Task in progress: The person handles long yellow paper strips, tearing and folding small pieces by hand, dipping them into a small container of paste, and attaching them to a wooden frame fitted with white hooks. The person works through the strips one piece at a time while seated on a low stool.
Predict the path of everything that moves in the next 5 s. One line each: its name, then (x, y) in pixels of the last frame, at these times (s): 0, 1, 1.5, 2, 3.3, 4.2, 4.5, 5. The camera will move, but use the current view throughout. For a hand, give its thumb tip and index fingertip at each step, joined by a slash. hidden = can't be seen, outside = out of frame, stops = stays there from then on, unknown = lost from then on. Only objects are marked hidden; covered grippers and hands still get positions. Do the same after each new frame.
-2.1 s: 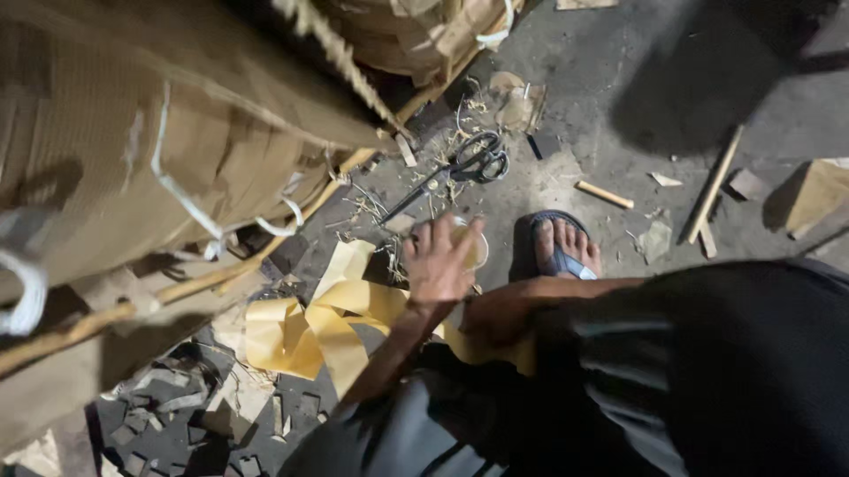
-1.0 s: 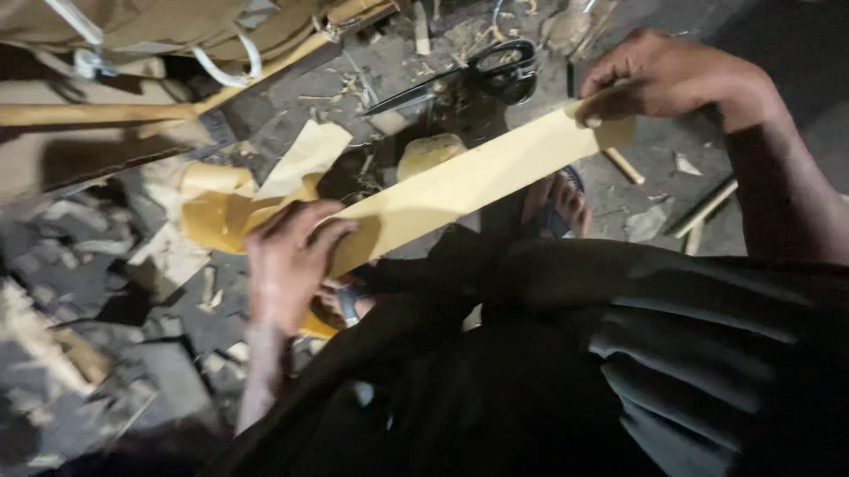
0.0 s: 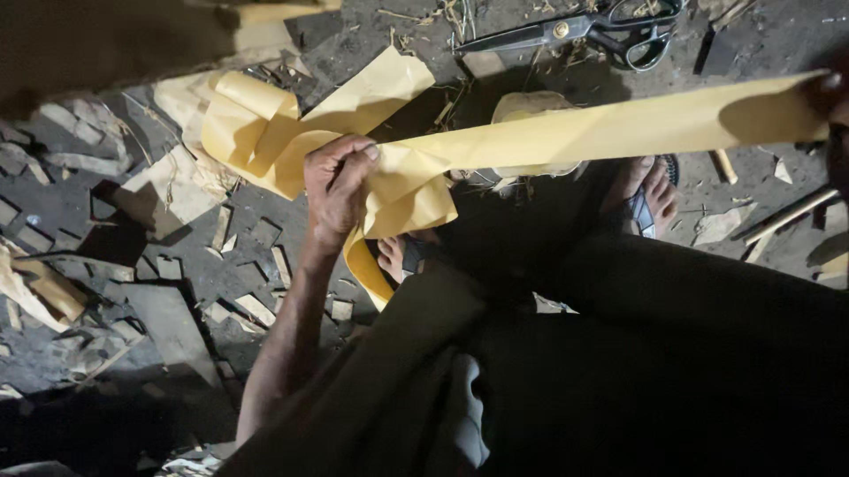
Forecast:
long yellow paper strip: (584, 134) (644, 141) (587, 134) (626, 146) (595, 150) (508, 198) (502, 182) (572, 120)
small white paste container: (537, 133) (537, 133) (537, 133) (537, 133) (537, 133) (548, 114) (502, 77) outside
tangled yellow paper strips: (365, 186) (347, 129) stops
left hand: (370, 157)/(374, 164) (494, 168)/(491, 164) (412, 125)/(419, 115) (558, 132)/(555, 87) (553, 86)/(535, 68) (476, 171)/(465, 162) (492, 157)/(479, 145) (587, 125)/(586, 87)
right hand: (772, 86)/(770, 73) outside/(842, 83) (796, 120)/(788, 139) (748, 152)/(734, 125) (700, 170)/(709, 122) (551, 135)/(551, 87) (526, 116)/(524, 78) (641, 136)/(688, 80)

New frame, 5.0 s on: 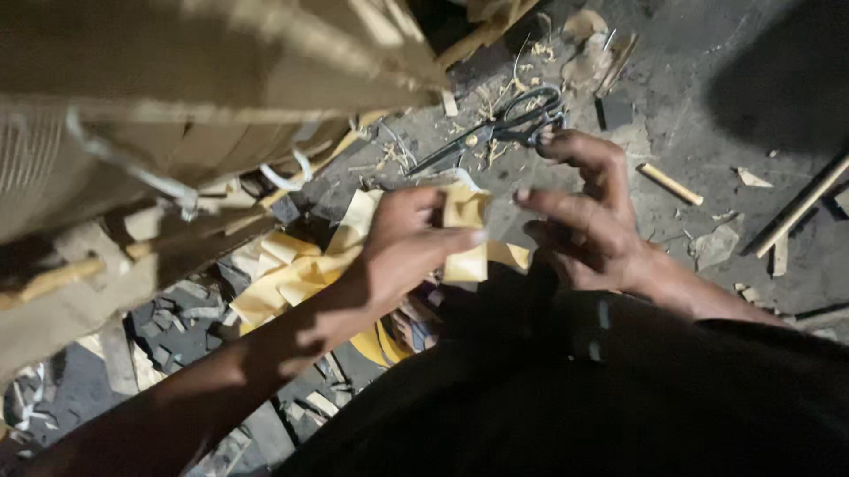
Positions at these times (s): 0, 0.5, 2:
long yellow paper strip: (467, 238) (537, 178) (496, 204)
left hand: (474, 240)/(472, 212) (550, 165)/(525, 147) (468, 119)/(448, 70)
right hand: (517, 235)/(513, 201) (559, 166)/(557, 155) (484, 61)/(485, 65)

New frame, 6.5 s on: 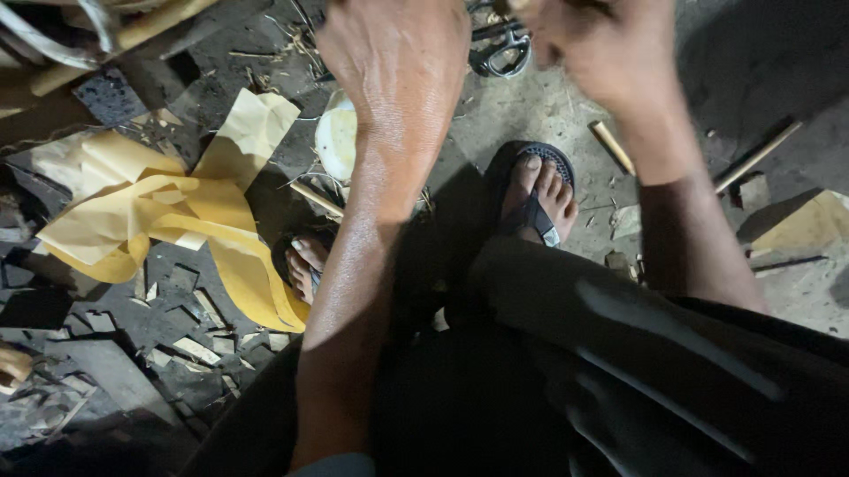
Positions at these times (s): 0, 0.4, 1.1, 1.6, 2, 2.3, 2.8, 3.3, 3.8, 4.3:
long yellow paper strip: hidden (497, 15) (695, 143) (508, 74) (476, 24) outside outside (664, 28) outside outside
left hand: outside/(417, 5) outside/(414, 7) outside/(432, 3) (477, 5)/outside outside outside outside outside outside outside
right hand: outside (529, 19)/(519, 14) outside/(634, 28) unknown

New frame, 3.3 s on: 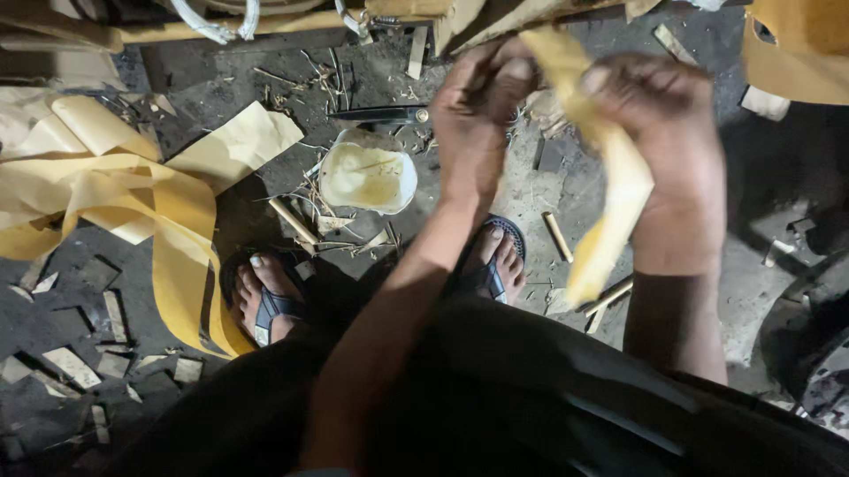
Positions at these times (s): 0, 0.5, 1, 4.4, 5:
long yellow paper strip: (613, 166) (557, 129) (511, 82) hidden hidden
left hand: (518, 66)/(514, 54) (541, 12)/(539, 28) (494, 55)/(503, 46) unknown
right hand: (589, 75)/(586, 87) (586, 98)/(624, 55) (541, 67)/(554, 24) unknown

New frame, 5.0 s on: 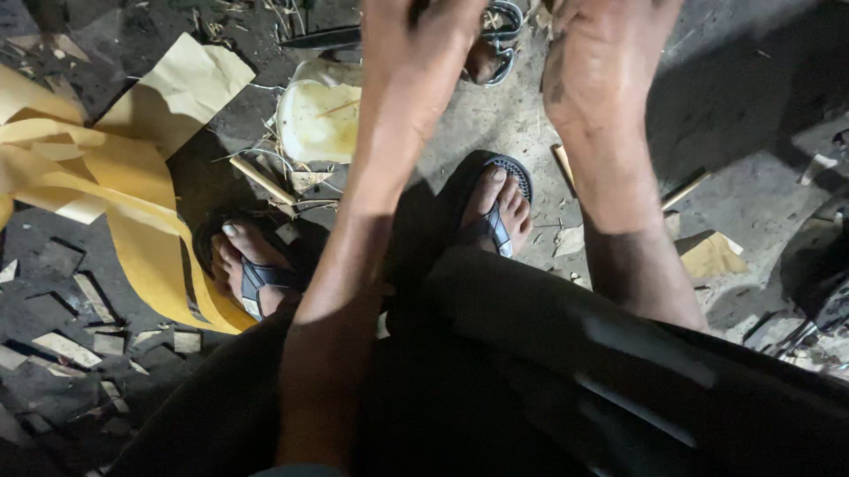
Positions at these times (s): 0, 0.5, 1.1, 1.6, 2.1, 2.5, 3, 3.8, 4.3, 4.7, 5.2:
long yellow paper strip: hidden (454, 94) (464, 70) (456, 71) (470, 62) (487, 37) outside outside (439, 163) (271, 136) (244, 176)
left hand: outside/(465, 5) (489, 7)/(428, 48) (487, 12)/(449, 41) (494, 5)/(480, 44) outside outside outside outside (467, 138)/(460, 118) (226, 165)/(238, 159) (243, 195)/(238, 164)

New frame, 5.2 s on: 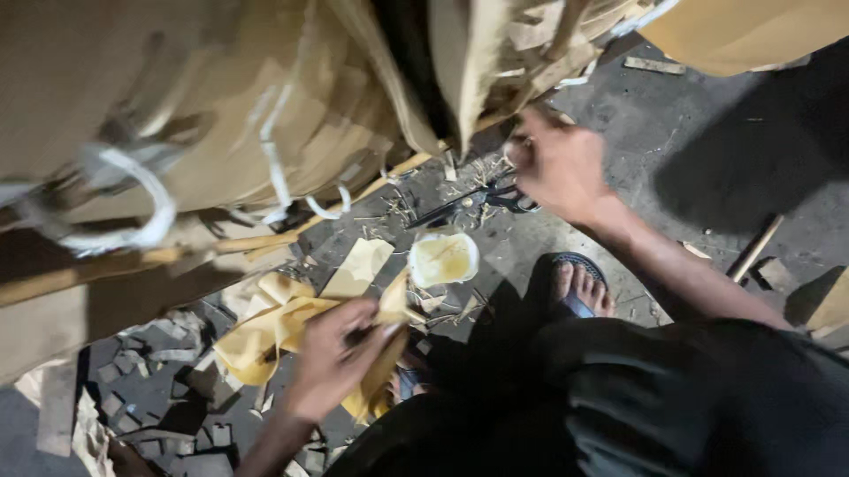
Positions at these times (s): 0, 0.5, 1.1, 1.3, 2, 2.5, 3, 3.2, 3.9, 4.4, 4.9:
long yellow paper strip: (390, 318) (474, 258) (580, 208) (586, 148) (567, 161) (545, 117) (558, 143) (570, 134) (573, 125) (569, 107) (593, 81)
left hand: (390, 329)/(386, 312) (472, 262)/(462, 254) (490, 274)/(475, 234) (486, 269)/(496, 239) (553, 109)/(532, 93) (542, 103)/(527, 127) (556, 142)/(540, 131) (567, 123)/(546, 115) (541, 113)/(542, 97) (544, 133)/(537, 112) (543, 129)/(532, 111)
right hand: (517, 153)/(514, 114) (479, 236)/(477, 229) (572, 157)/(571, 149) (589, 95)/(590, 81) (547, 115)/(550, 77) (540, 133)/(540, 101) (550, 131)/(552, 97) (559, 128)/(549, 93) (575, 128)/(567, 117) (607, 114)/(591, 89) (585, 117)/(576, 84)

